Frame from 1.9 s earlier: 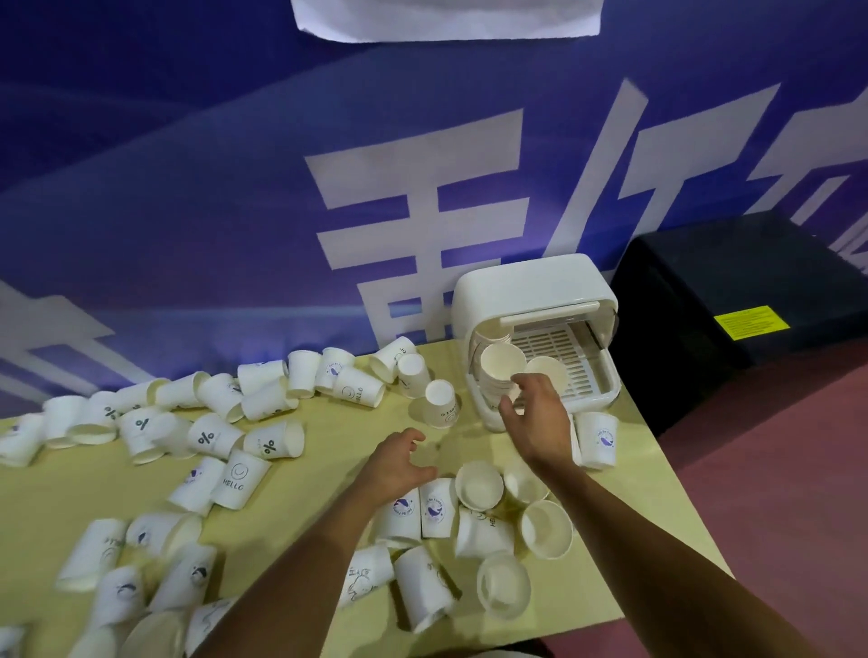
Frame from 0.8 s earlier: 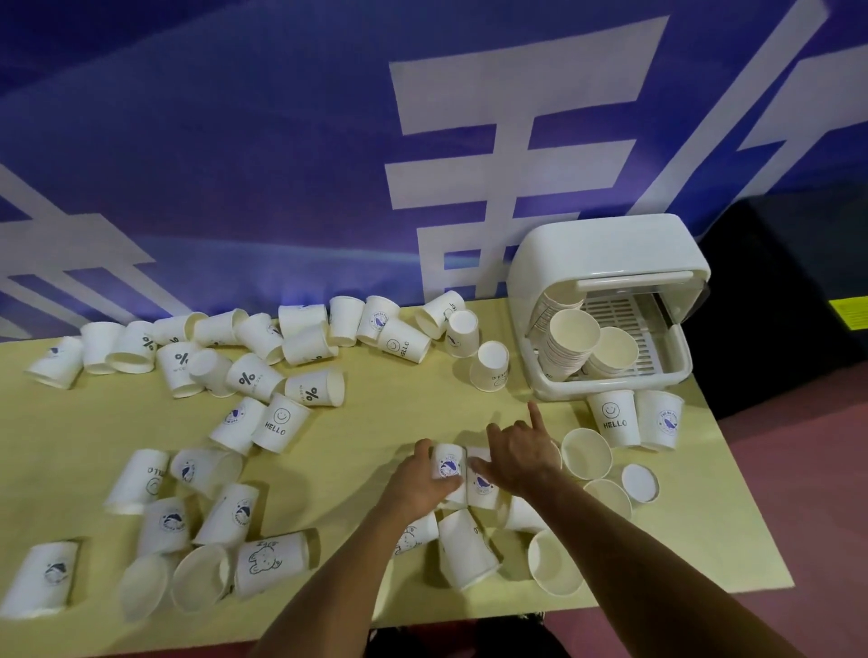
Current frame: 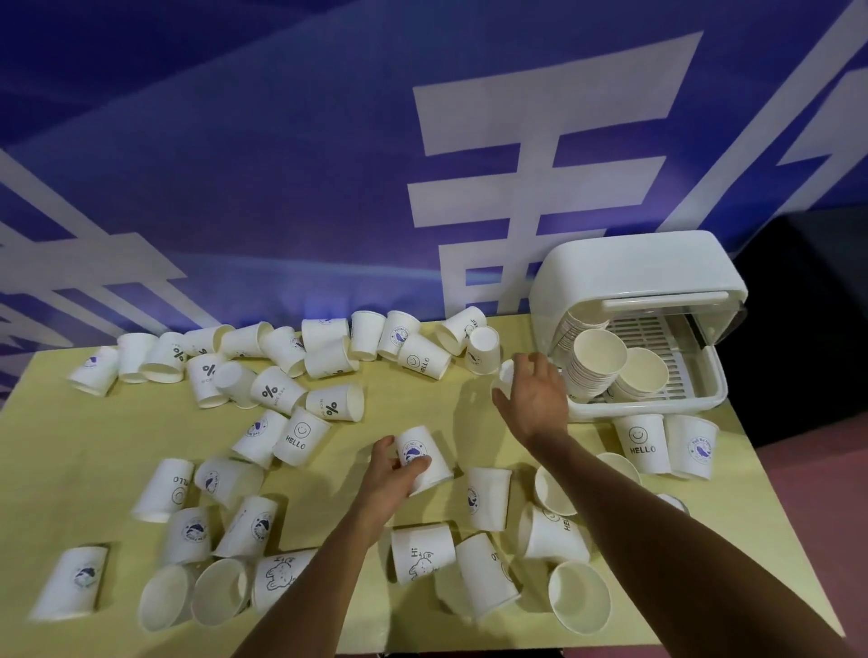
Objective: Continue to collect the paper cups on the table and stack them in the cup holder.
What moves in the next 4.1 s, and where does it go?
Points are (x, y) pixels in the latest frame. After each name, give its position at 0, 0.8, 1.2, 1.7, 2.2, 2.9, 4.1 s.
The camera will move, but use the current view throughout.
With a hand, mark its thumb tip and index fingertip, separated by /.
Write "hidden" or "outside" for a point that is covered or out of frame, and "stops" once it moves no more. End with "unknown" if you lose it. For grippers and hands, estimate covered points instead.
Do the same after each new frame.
white paper cup with blue logo: (423, 457) (443, 429) (473, 401) (518, 405) (556, 408) (551, 409) (582, 400)
white paper cup with small print: (507, 377) (502, 400) (529, 398) (576, 408) (648, 403) (686, 384) (676, 372)
left hand: (427, 458)/(396, 437) (444, 425)/(417, 405) (474, 402)/(443, 397) (517, 408)/(483, 406) (549, 413)/(521, 411) (546, 413)/(538, 408) (582, 415)/(567, 393)
right hand: (495, 388)/(517, 360) (506, 413)/(538, 398) (530, 416)/(557, 409) (566, 441)/(595, 410) (649, 439)/(656, 393) (658, 413)/(693, 381) (597, 398)/(606, 390)

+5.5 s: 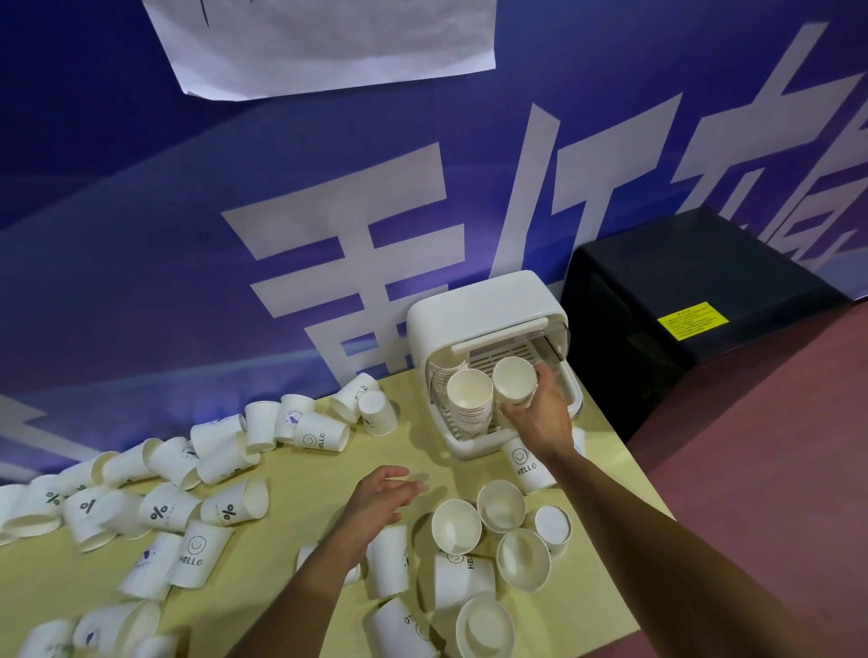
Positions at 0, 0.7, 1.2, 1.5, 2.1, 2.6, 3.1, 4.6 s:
white paper cup with blue logo: hidden outside outside outside outside outside outside (12, 504)
white paper cup with blue logo: outside outside outside outside outside outside outside (36, 485)
left hand: (425, 485)/(414, 475) (311, 502)/(300, 493) (117, 632)/(103, 624) outside outside outside outside outside
right hand: (504, 403)/(531, 368) (353, 451)/(361, 410) (182, 565)/(199, 511) (95, 616)/(116, 558) (12, 595)/(30, 543) outside outside (23, 497)/(67, 455)

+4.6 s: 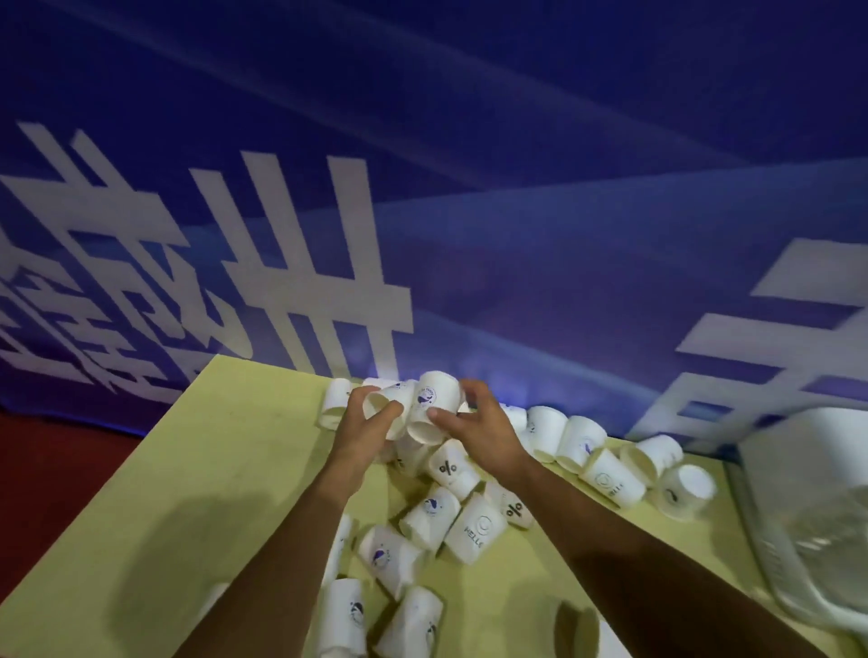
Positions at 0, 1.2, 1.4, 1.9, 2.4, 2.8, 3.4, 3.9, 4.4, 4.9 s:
white paper cup with blue logo: (389, 404) outside outside outside outside outside outside outside outside outside
white paper cup with blue logo: (434, 404) outside outside outside outside hidden hidden hidden hidden hidden
left hand: (398, 403)/(385, 387) outside/(866, 532) outside/(867, 531) outside/(850, 534) outside outside outside outside/(857, 544) outside/(844, 535) outside/(822, 542)
right hand: (428, 411)/(452, 388) outside outside outside outside outside outside outside outside outside

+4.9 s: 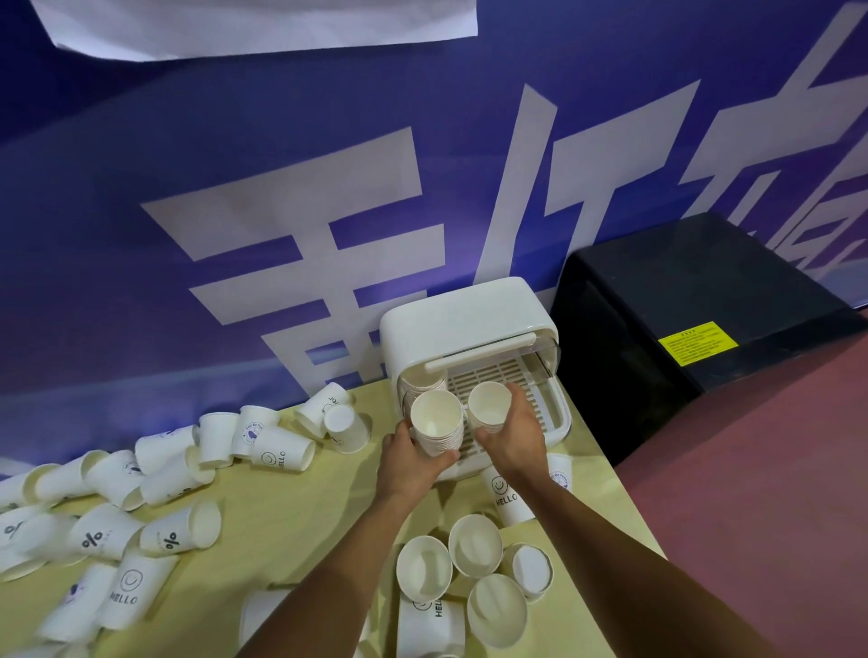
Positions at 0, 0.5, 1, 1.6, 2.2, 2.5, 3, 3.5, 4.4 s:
white paper cup with blue logo: outside outside outside outside outside outside outside (68, 624) (311, 468)
white HELLO smiley paper cup: (133, 587) (133, 587) (133, 587) (133, 587) (133, 587) (133, 587) (130, 590) (119, 578) (404, 446)
left hand: (460, 454)/(416, 423) (414, 489)/(386, 455) (369, 524)/(350, 491) (220, 589)/(204, 559) outside outside outside/(26, 639) outside/(26, 636) (309, 490)/(293, 470)
right hand: (474, 429)/(506, 385) (455, 417)/(487, 379) (465, 434)/(504, 390) (301, 513)/(321, 463) (96, 640)/(127, 586) (96, 624)/(158, 597) (107, 609)/(145, 612) (99, 606)/(130, 594) (382, 482)/(414, 445)

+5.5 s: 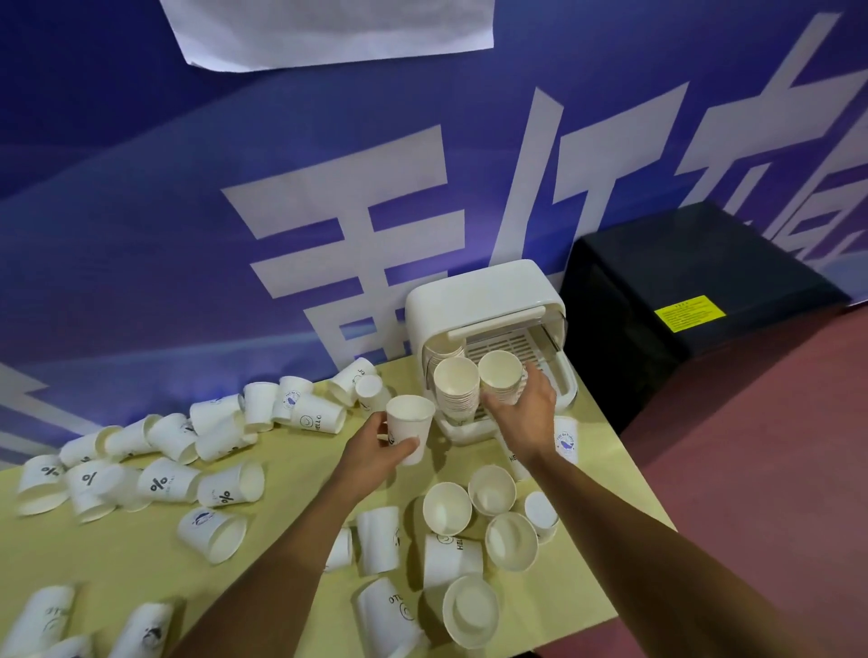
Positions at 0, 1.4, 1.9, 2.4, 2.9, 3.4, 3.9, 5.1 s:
white paper cup with blue logo: (408, 426) (509, 360) (503, 370) stops
white paper cup with blue logo: outside outside outside outside outside outside outside (183, 510)
white paper cup with black print: (38, 623) (38, 623) (38, 623) (38, 623) (38, 623) (35, 639) (69, 613) (252, 443)
left hand: (415, 440)/(401, 421) (426, 459)/(411, 437) (383, 466)/(376, 449) (219, 532)/(211, 518) outside outside outside (166, 511)/(138, 485)
right hand: (481, 393)/(520, 366) (488, 375)/(519, 344) (459, 398)/(477, 362) (276, 487)/(287, 441) (92, 614)/(105, 558) outside (61, 626)/(10, 617) (224, 479)/(240, 439)

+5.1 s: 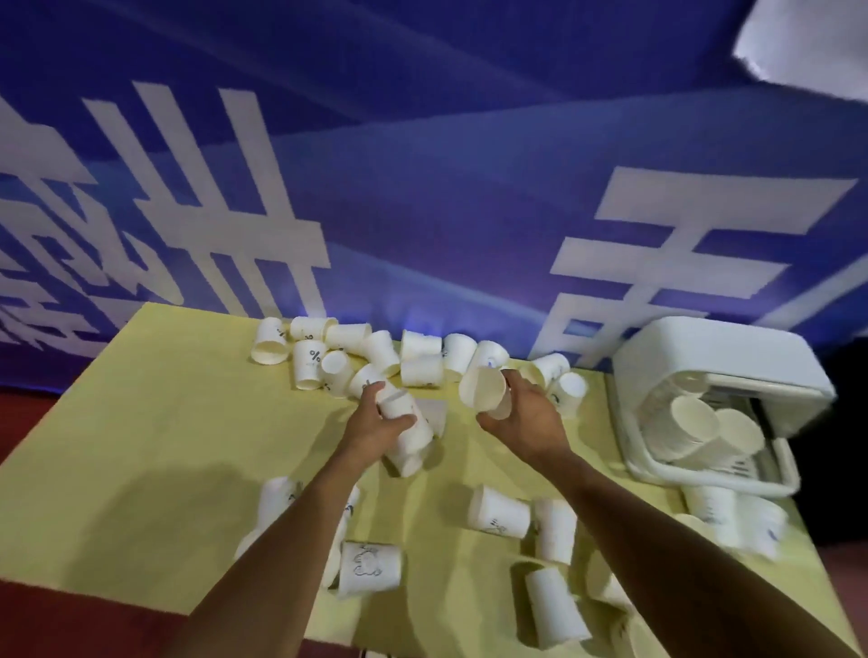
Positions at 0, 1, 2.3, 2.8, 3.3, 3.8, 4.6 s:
white paper cup with blue logo: (406, 419) (601, 438) (774, 425) (770, 415) (740, 422) (728, 424) (721, 418)
white paper cup with black print: (486, 391) (762, 416) hidden hidden hidden hidden hidden
left hand: (414, 416)/(388, 383) (625, 445)/(596, 413) (689, 464)/(659, 447) (658, 456)/(631, 445) (654, 459)/(636, 449) (631, 463)/(618, 454) (641, 466)/(621, 458)
right hand: (480, 415)/(497, 385) (761, 433)/(802, 415) (774, 425)/(828, 416) (760, 424)/(821, 402) (741, 440)/(785, 414) (722, 445)/(773, 421) (716, 434)/(761, 411)

